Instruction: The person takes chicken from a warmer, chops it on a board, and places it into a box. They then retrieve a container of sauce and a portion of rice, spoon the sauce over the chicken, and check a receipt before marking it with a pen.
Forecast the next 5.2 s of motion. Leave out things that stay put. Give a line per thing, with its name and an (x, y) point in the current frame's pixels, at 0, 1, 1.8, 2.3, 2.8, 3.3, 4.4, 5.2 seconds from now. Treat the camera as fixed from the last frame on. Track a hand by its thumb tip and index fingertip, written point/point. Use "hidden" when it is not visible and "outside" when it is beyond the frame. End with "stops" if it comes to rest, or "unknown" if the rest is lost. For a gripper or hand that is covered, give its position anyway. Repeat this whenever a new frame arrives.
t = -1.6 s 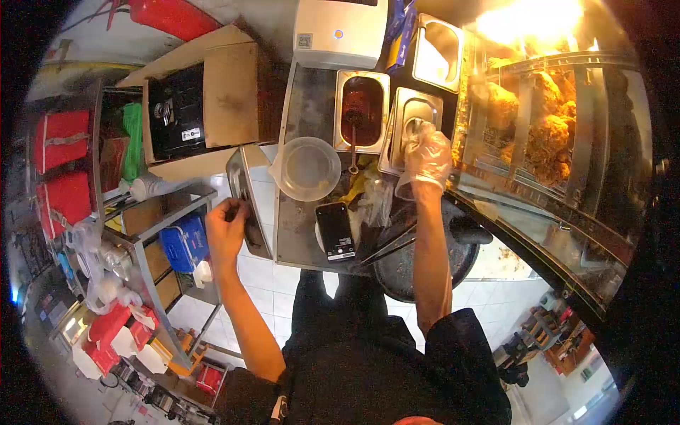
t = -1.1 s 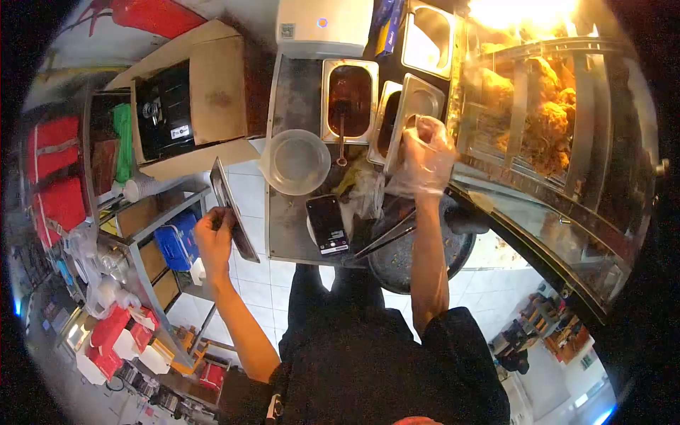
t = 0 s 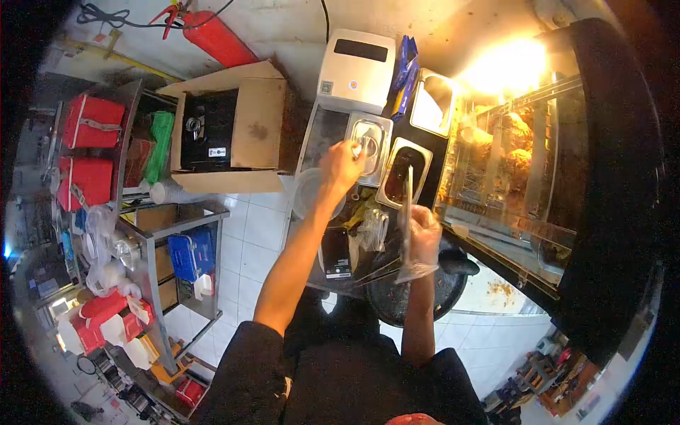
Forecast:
steel pan of dark sauce: (403, 174) (403, 174) (408, 195) (382, 304) (424, 365) (501, 369) (561, 309) (553, 300)
sauce spoon: hidden (407, 205) (413, 233) hidden hidden hidden (563, 334) (562, 319)
left hand: (363, 154)/(353, 154) (376, 218)/(378, 210) (387, 226)/(382, 220) (351, 345)/(346, 338) (392, 400)/(391, 397) (482, 400)/(486, 398) (559, 342)/(564, 338) (553, 332)/(555, 330)
right hand: (405, 216)/(407, 209) (413, 215)/(416, 214) (417, 248)/(419, 251) (401, 367)/(401, 366) (442, 413)/(441, 414) (519, 401)/(521, 403) (565, 339)/(565, 335) (566, 320)/(565, 318)

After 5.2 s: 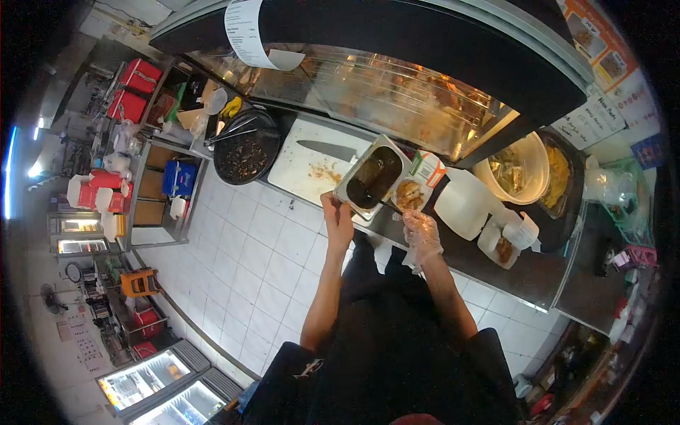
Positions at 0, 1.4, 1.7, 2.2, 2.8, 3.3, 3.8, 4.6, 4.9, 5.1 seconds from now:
steel pan of dark sauce: (373, 176) (344, 196) (343, 197) (345, 198) stops
sauce spoon: (391, 207) (422, 200) (421, 193) (422, 191) (414, 196) (423, 205) (417, 200) (409, 197) (398, 194) (397, 196)
left hand: (347, 203)/(342, 195) (327, 223)/(323, 221) (327, 226)/(322, 222) (328, 226)/(324, 223) stops
right hand: (405, 214)/(406, 214) (449, 212)/(450, 212) (447, 203)/(447, 202) (447, 204)/(445, 201) (437, 209)/(435, 205) (439, 222)/(437, 212) (430, 218)/(427, 206) (424, 211)/(422, 204) (411, 196)/(411, 193) (411, 196)/(411, 193)

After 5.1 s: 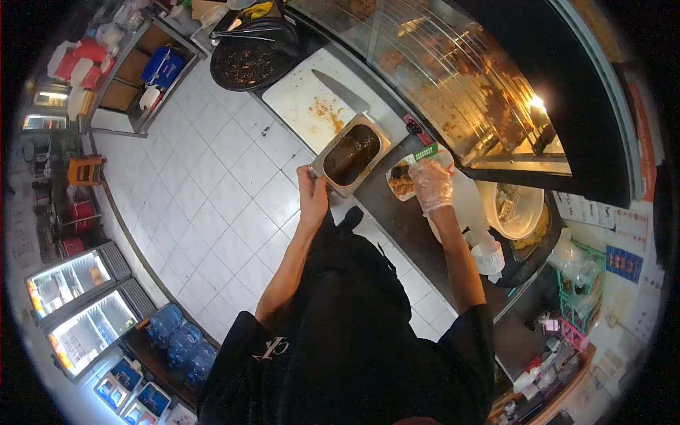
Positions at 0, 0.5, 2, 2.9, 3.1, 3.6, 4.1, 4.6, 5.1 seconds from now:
steel pan of dark sauce: (352, 155) (358, 153) (388, 148) (378, 131) (382, 127) (390, 129) (384, 133) (380, 135) (382, 146)
sauce spoon: (403, 172) (421, 182) (382, 179) (396, 133) hidden hidden hidden (378, 141) (398, 162)
left hand: (321, 176)/(319, 171) (328, 174)/(325, 168) (349, 166)/(351, 155) (336, 140)/(337, 128) (338, 137)/(338, 127) (347, 132)/(349, 121) (361, 125)/(365, 114) (349, 119)/(355, 111) (353, 127)/(360, 120)
right hand: (417, 179)/(418, 176) (436, 203)/(437, 195) (405, 179)/(406, 171) (414, 163)/(408, 146) (414, 159)/(411, 143) (424, 150)/(425, 146) (406, 141)/(402, 133) (398, 146)/(396, 146) (416, 170)/(414, 170)

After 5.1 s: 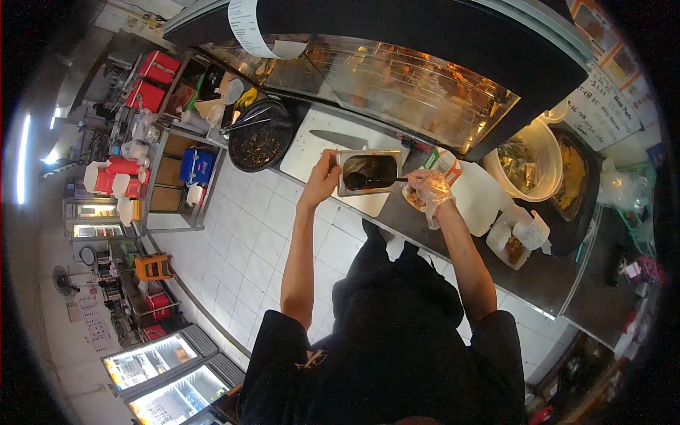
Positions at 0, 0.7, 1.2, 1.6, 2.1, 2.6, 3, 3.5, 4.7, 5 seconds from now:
steel pan of dark sauce: (369, 172) (348, 198) (341, 205) (340, 206) (339, 205) (339, 203) (340, 201) (337, 186) (233, 93) (245, 82)
sauce spoon: (391, 180) (425, 204) (428, 201) (439, 199) (435, 205) (435, 206) (439, 206) hidden hidden hidden
left hand: (338, 168)/(341, 159) (321, 210)/(321, 202) (314, 220)/(314, 212) (314, 220)/(314, 212) (313, 218)/(314, 210) (313, 218)/(313, 210) (313, 215)/(314, 209) (310, 203)/(307, 195) (222, 107)/(222, 105) (239, 90)/(239, 83)
right hand: (409, 180)/(408, 180) (445, 220)/(440, 210) (446, 220)/(442, 209) (456, 217)/(454, 206) (448, 227)/(445, 214) (445, 226)/(441, 213) (448, 227)/(443, 212) (451, 226)/(453, 220) (290, 141)/(311, 125) (300, 146)/(325, 135)

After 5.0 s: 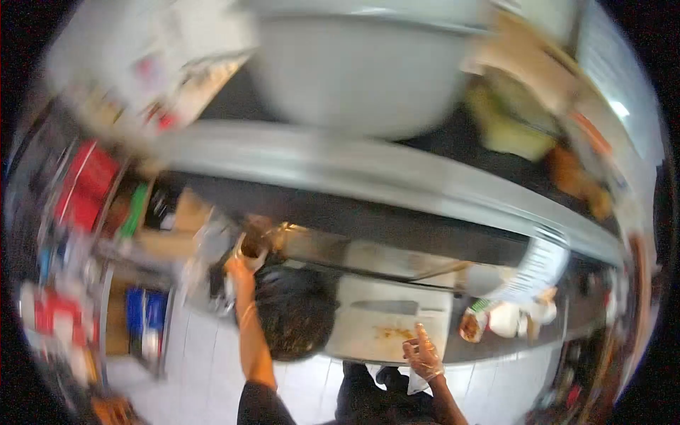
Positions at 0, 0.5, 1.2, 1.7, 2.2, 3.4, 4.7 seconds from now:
left hand: (247, 255)/(244, 244) (486, 271)/(484, 269) (548, 377)/(548, 376) (606, 360)/(608, 357) (617, 347)/(618, 346) (624, 324)/(624, 321) (614, 338)/(611, 337)
right hand: (407, 344)/(424, 323) (482, 372)/(483, 358) (584, 410)/(585, 396) outside (571, 406)/(568, 407) (620, 337)/(618, 338) (609, 324)/(606, 324)

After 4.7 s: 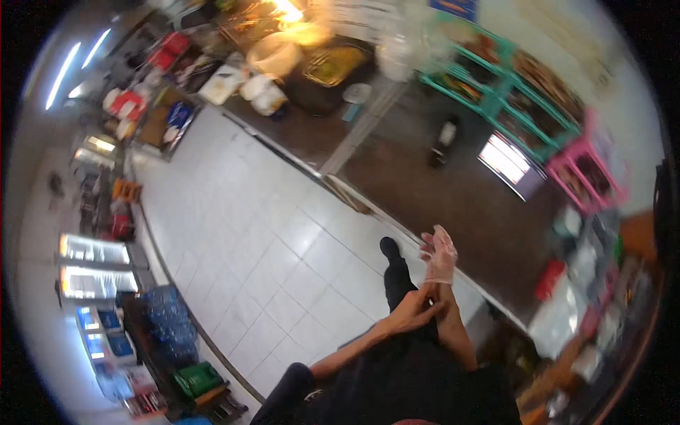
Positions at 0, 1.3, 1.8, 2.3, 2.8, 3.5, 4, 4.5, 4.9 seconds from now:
small printed box of chopped chicken: (233, 75) (233, 75) (233, 75) (239, 84) (235, 88) (261, 121) (333, 132) (330, 106) (330, 106)
white meal box with rice and chicken: (270, 101) (270, 101) (270, 101) (290, 123) (356, 167) (376, 141) stops
paper receipt: (271, 85) (271, 85) (271, 85) (294, 106) (362, 158) (381, 139) (379, 133) (287, 72) (249, 64)
left hand: (438, 303)/(436, 292) (179, 79)/(191, 75) (210, 80)/(214, 80) (239, 93)/(241, 93) (230, 99)/(232, 100) (252, 135)/(256, 132) (319, 138)/(319, 137) (295, 81)/(312, 73) (238, 50)/(257, 42)
right hand: (437, 232)/(433, 228) (187, 89)/(188, 79) (265, 116)/(270, 117) (302, 131)/(304, 138) (375, 180)/(381, 188) (379, 159)/(398, 155) (409, 147)/(415, 146) (288, 67)/(301, 46) (254, 85)/(265, 74)

